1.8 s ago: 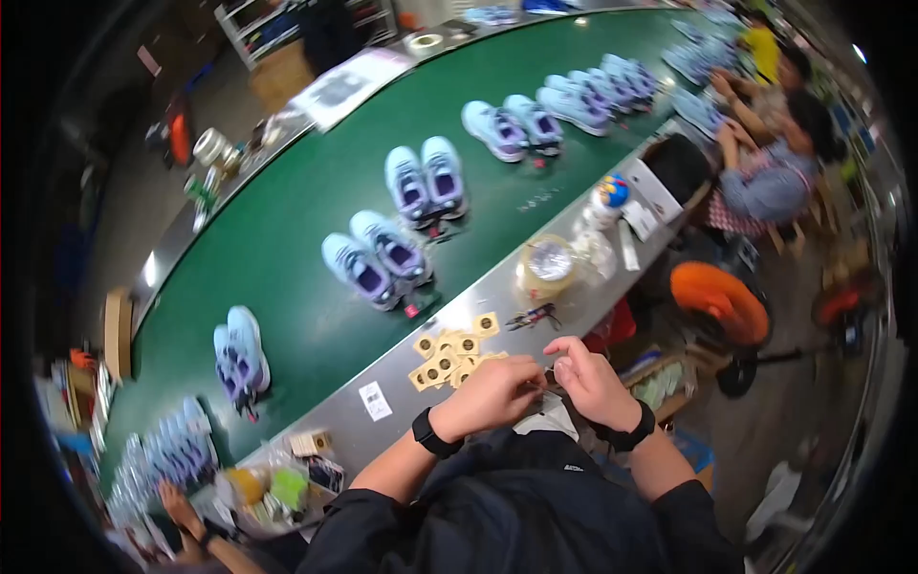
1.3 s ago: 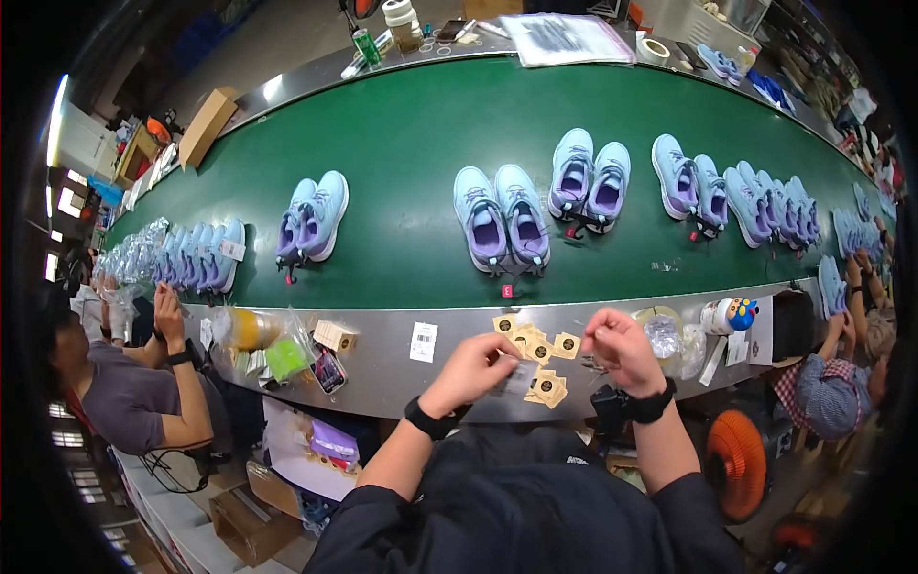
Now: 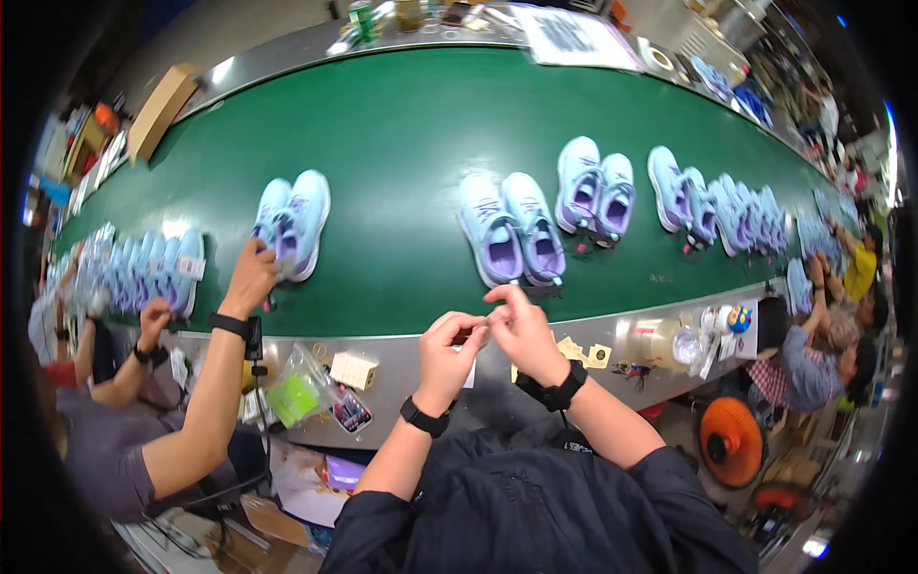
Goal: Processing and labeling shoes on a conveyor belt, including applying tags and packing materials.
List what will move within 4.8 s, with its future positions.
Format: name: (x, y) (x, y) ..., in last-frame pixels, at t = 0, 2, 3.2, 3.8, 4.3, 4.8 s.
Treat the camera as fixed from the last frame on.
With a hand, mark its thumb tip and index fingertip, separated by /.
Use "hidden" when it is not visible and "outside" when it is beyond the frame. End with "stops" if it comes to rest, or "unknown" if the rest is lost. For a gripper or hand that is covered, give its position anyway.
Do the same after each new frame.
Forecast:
white barcode hang tag: hidden (534, 207) (561, 209) stops
light blue and purple left sneaker: (491, 230) (491, 230) (491, 230) (491, 230) (441, 230) (414, 231)
light blue and purple right sneaker: (534, 230) (495, 249) (498, 242) (497, 241) (486, 241) (487, 213)
light blue and purple left sneaker: (668, 188) (668, 188) (668, 188) (668, 188) (668, 188) (640, 195)
light blue and purple right sneaker: (699, 205) (699, 205) (699, 205) (699, 205) (699, 205) (669, 206)
left hand: (482, 328)/(482, 324) (497, 237)/(496, 232) (496, 225)/(502, 224) (498, 235)/(503, 223) (483, 270)/(491, 224) (533, 239)/(520, 215)
right hand: (496, 316)/(493, 299) (510, 238)/(510, 240) (511, 234)/(508, 232) (505, 236)/(503, 235) (618, 194)/(624, 200) (646, 222)/(656, 218)

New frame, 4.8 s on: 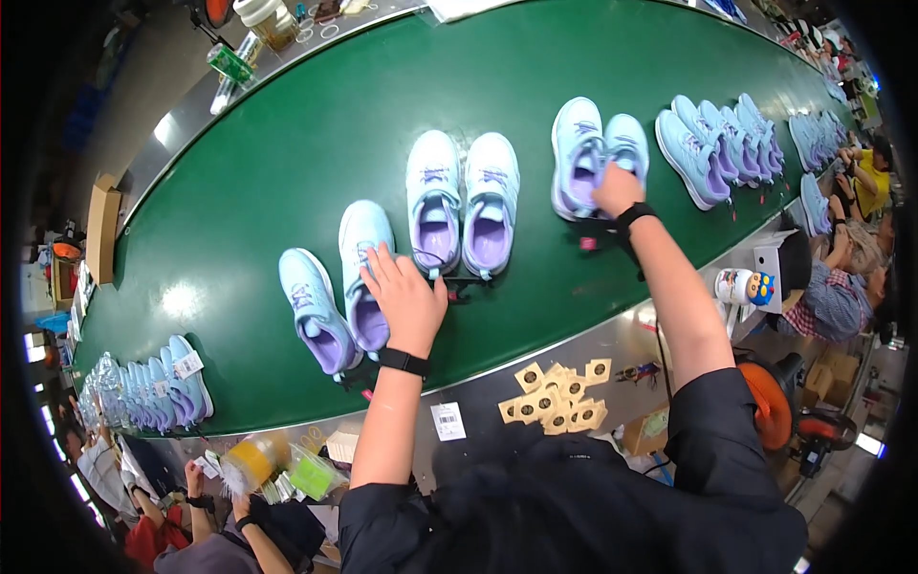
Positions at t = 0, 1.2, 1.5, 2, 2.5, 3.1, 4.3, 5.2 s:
white barcode hang tag: (448, 420) (500, 402) (504, 390) (505, 384) (518, 378) (540, 385) hidden (553, 260)
light blue and purple right sneaker: (367, 273) (347, 314) stops
light blue and purple left sneaker: (578, 158) (481, 242) stops
light blue and purple right sneaker: (624, 161) (547, 257) (547, 257) (547, 257) (547, 257) (547, 257) (534, 252) (521, 254)
left hand: (433, 282)/(404, 263) (494, 387)/(493, 379) (501, 371)/(493, 362) (509, 373)/(499, 371) (521, 371)/(508, 370) (522, 360)/(525, 348) (531, 240)/(524, 242) (524, 259)/(522, 250)
right hand: (597, 192)/(610, 180) (510, 373)/(511, 366) (523, 355)/(517, 354) (518, 370)/(515, 362) (526, 362)/(525, 351) (538, 355)/(533, 340) (549, 245)/(546, 244) (533, 258)/(528, 254)

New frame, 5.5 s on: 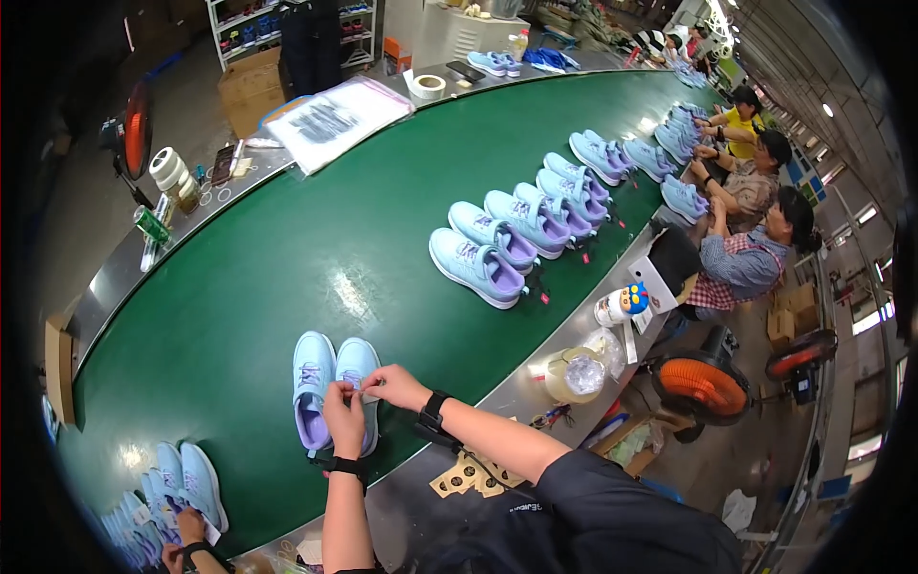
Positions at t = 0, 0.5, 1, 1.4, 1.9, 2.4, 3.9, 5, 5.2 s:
white barcode hang tag: (367, 395) (356, 400) (344, 405) (334, 409) (373, 482) (431, 560) hidden hidden hidden
light blue and purple right sneaker: (359, 395) (354, 389) (346, 398) (346, 408) (336, 411) (336, 411) hidden hidden hidden
small plastic packet of green labels: hidden hidden hidden hidden (537, 547) (537, 547) (532, 539) outside outside
left hand: (355, 394)/(349, 388) (365, 390)/(362, 388) (361, 392)/(356, 391) (347, 387)/(335, 388) (443, 546)/(438, 543) (572, 558)/(570, 558) (536, 533)/(540, 532) outside/(506, 573) outside
right hand: (365, 392)/(364, 389) (375, 388)/(376, 384) (363, 390)/(366, 387) (359, 373)/(361, 373) (359, 456)/(352, 460) outside (473, 573)/(477, 568) outside outside

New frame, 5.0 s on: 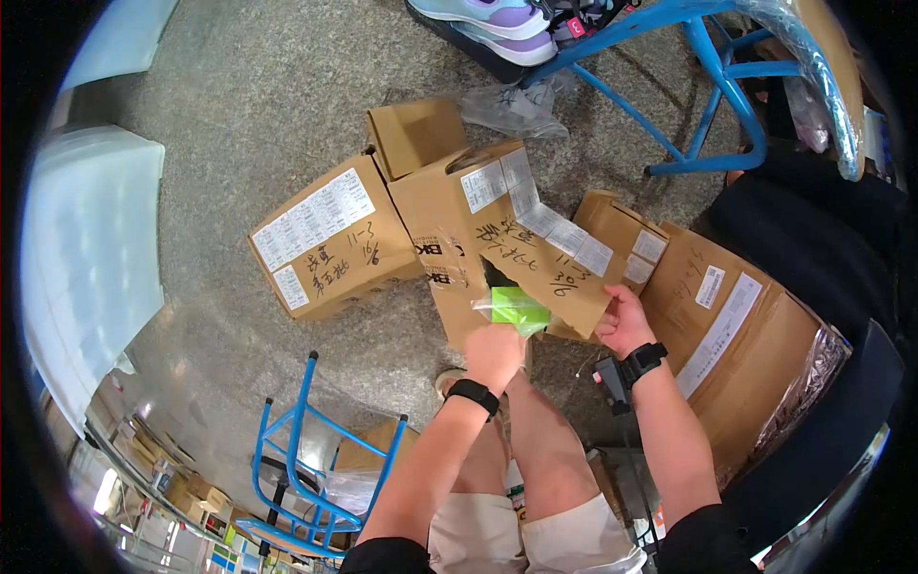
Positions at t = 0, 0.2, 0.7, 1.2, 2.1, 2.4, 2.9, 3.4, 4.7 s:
small cardboard box with loose flaps: (480, 237) (487, 241) (479, 235) (449, 253) (313, 268) stops
blue metal stool with wooden seat: (313, 481) (313, 481) (313, 481) (313, 481) (313, 481) (305, 507) (281, 497) (324, 483) outside
left hand: (517, 333)/(507, 345) (493, 328)/(483, 337) (484, 276)/(426, 262) (448, 344)/(455, 318) (365, 438)/(360, 429) (355, 524)/(345, 516) (340, 532)/(315, 507) (407, 497)/(399, 483) unknown
right hand: (606, 285)/(601, 291) (584, 310)/(580, 320) (545, 243)/(556, 243) (551, 282)/(558, 269) (421, 354)/(426, 336) (514, 455)/(525, 453) (611, 519)/(606, 516) (631, 536)/(625, 530) unknown

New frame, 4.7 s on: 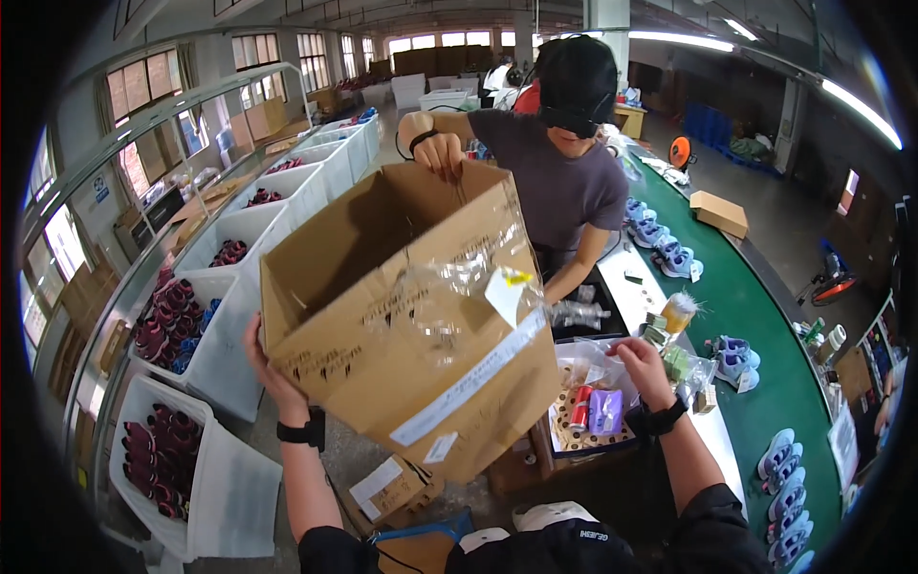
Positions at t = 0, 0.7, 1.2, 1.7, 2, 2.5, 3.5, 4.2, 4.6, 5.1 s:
large open cardboard box: (409, 316) (383, 423) (380, 433) (316, 418) (342, 432) (402, 424) (399, 422) (398, 429) (398, 423) (435, 438)
left hand: (261, 352)/(261, 320) (389, 557)/(384, 542) outside/(285, 566) (324, 560)/(305, 553) (349, 507)/(354, 525) (410, 472)/(402, 485) (377, 473)/(364, 460) (376, 485)/(373, 476) (363, 483)/(359, 472) (393, 488)/(387, 485)
right hand: (618, 349)/(611, 349) (448, 296)/(454, 321) (315, 336)/(337, 347) (318, 340)/(345, 346) (420, 331)/(436, 340) (489, 345)/(495, 354) (485, 397)/(500, 394) (459, 422)/(471, 425) (461, 444)/(469, 450) (512, 492)/(514, 496)

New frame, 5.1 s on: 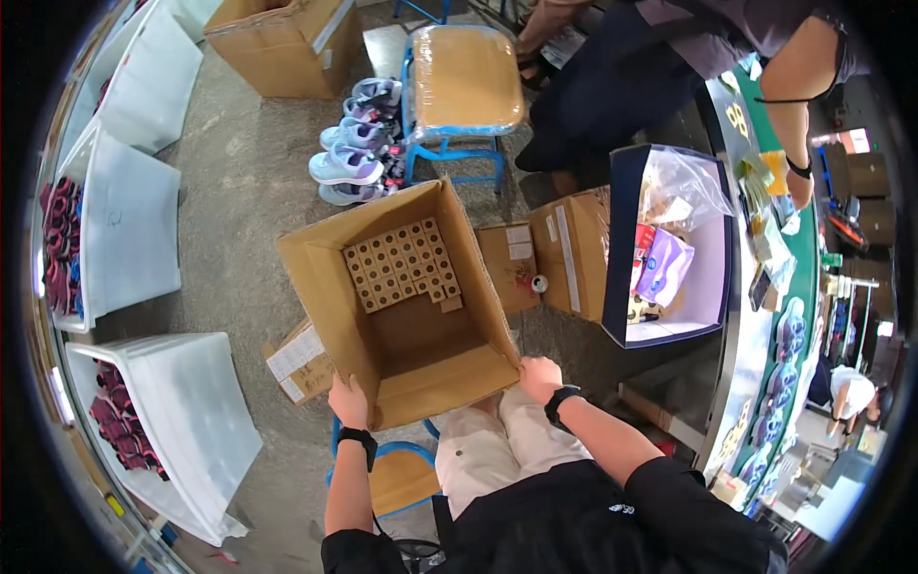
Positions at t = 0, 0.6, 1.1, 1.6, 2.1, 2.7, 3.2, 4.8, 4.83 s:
large open cardboard box: (402, 301) (458, 296) (542, 307) stops
clear plastic bag of green tags: hidden hidden (756, 238) (756, 238) (756, 238) (756, 238) (756, 238) (753, 262) (752, 262)
left hand: (351, 379)/(342, 373) (371, 371)/(354, 359) (555, 419)/(561, 405) (715, 377)/(716, 377) (732, 417)/(734, 418) (733, 409)/(739, 405) (744, 325)/(744, 322) (781, 283)/(779, 280) (781, 285)/(779, 282)
right hand: (520, 371)/(522, 373) (540, 384)/(540, 387) (659, 396)/(654, 396) (735, 408)/(733, 401) (723, 463)/(720, 460) (721, 451)/(718, 445) (741, 414)/(739, 407) (754, 286)/(753, 290) (751, 286)/(750, 292)

